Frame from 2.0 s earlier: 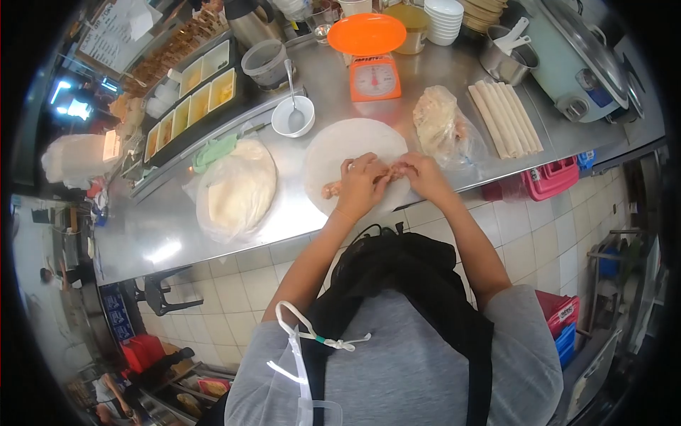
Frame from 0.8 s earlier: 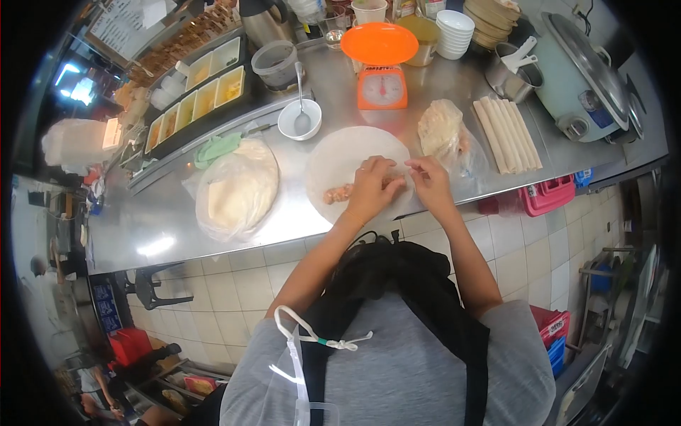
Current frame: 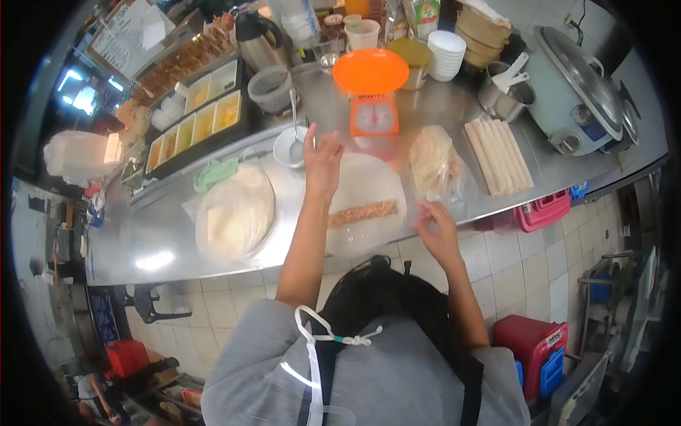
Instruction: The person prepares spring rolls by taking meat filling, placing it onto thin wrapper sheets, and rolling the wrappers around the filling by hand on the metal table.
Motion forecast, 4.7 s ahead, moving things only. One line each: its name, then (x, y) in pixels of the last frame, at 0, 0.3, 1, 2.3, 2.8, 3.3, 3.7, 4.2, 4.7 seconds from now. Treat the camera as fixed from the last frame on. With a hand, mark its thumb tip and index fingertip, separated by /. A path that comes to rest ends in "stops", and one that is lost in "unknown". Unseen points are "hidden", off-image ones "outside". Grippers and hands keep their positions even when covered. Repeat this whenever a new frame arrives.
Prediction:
strip of pink meat filling: (363, 213) (354, 216) (349, 218) (350, 218) (347, 219) (353, 216) stops
left hand: (324, 137)/(316, 127) (333, 219)/(321, 183) (318, 229)/(321, 210) (320, 236)/(312, 223) (331, 230)/(324, 207) (338, 230)/(332, 205) (368, 218)/(363, 193) (352, 199)/(347, 176) (336, 203)/(337, 187)
right hand: (416, 223)/(418, 204) (382, 221)/(379, 203) (337, 220)/(334, 218) (333, 225)/(329, 221) (370, 204)/(364, 194) (384, 211)/(381, 201) (385, 216)/(379, 204) (369, 204)/(367, 190) (365, 175)/(370, 164)

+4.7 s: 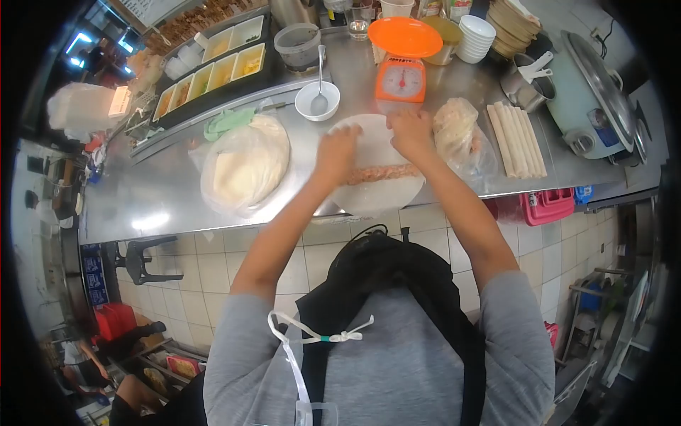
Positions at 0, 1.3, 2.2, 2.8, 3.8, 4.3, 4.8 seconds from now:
left hand: (357, 159)/(361, 142) (352, 181)/(362, 171) (354, 169)/(354, 163) (354, 179)/(358, 172) (343, 188)/(342, 179) (341, 188)/(340, 180) (370, 182)/(372, 173)
right hand: (389, 135)/(395, 125) (393, 156)/(388, 144) (358, 184)/(359, 169) (361, 193)/(363, 177) (355, 199)/(346, 185) (369, 187)/(359, 173) (385, 192)/(382, 181)

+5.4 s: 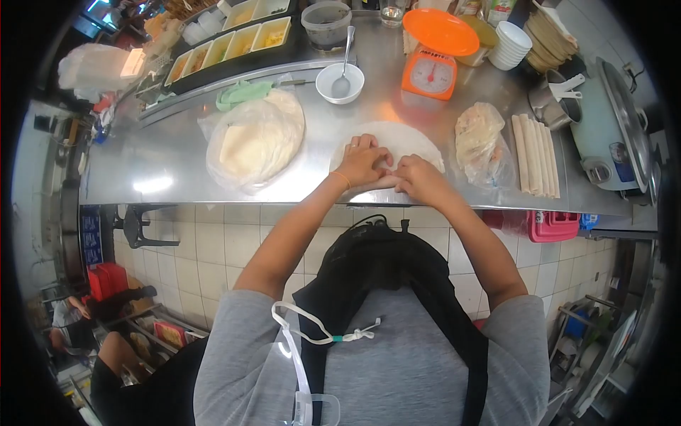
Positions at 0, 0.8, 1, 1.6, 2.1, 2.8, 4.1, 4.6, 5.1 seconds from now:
left hand: (385, 174)/(387, 166) (398, 170)/(403, 168) (399, 171)/(403, 168) (408, 172)/(403, 165) (419, 171)/(406, 166) (404, 148)/(387, 161) (363, 194)/(366, 179) (394, 187)/(396, 172) (390, 186)/(394, 173)
right hand: (399, 188)/(398, 178) (418, 186)/(412, 173) (421, 184)/(415, 171) (447, 163)/(445, 146) (469, 171)/(471, 155) (418, 187)/(416, 173) (424, 185)/(423, 177) (426, 175)/(423, 167) (402, 184)/(400, 175)

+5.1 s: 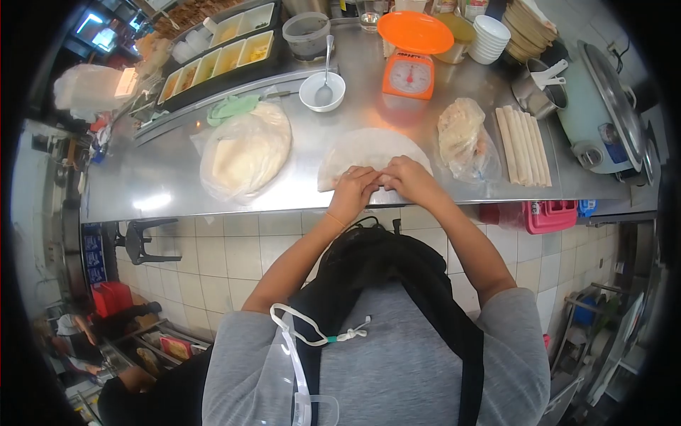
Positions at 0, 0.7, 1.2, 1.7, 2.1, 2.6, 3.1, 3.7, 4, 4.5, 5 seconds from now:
round white spring roll wrapper: (375, 162) (374, 162) (374, 158) (373, 156) (360, 157) (359, 160) (358, 162) (356, 161) (357, 162) (362, 159) (361, 156)
left hand: (375, 187)/(378, 174) (367, 187)/(368, 179) (362, 177)/(361, 173) (360, 173)/(359, 168) (362, 176)/(362, 155) (368, 193)/(361, 168) (370, 194)/(363, 170) (372, 196)/(363, 167) (372, 196)/(363, 167) (372, 197)/(362, 166) (354, 184)/(331, 160)
right hand: (387, 184)/(385, 176) (386, 185)/(382, 177) (384, 177)/(381, 172) (383, 171)/(380, 167) (321, 111)/(325, 101) (336, 145)/(329, 140) (338, 157)/(333, 150) (328, 148)/(324, 141) (336, 159)/(324, 157) (327, 111)/(330, 104) (346, 149)/(347, 131)

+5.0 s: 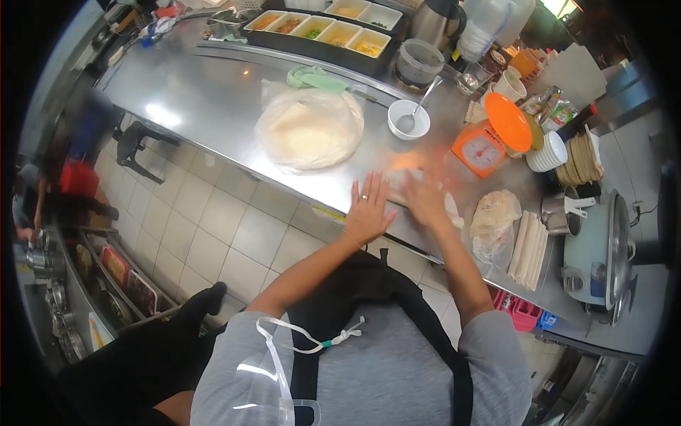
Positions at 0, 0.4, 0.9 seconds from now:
right hand: (406, 182)/(413, 166) (414, 177)/(432, 168) (415, 151)/(421, 141)

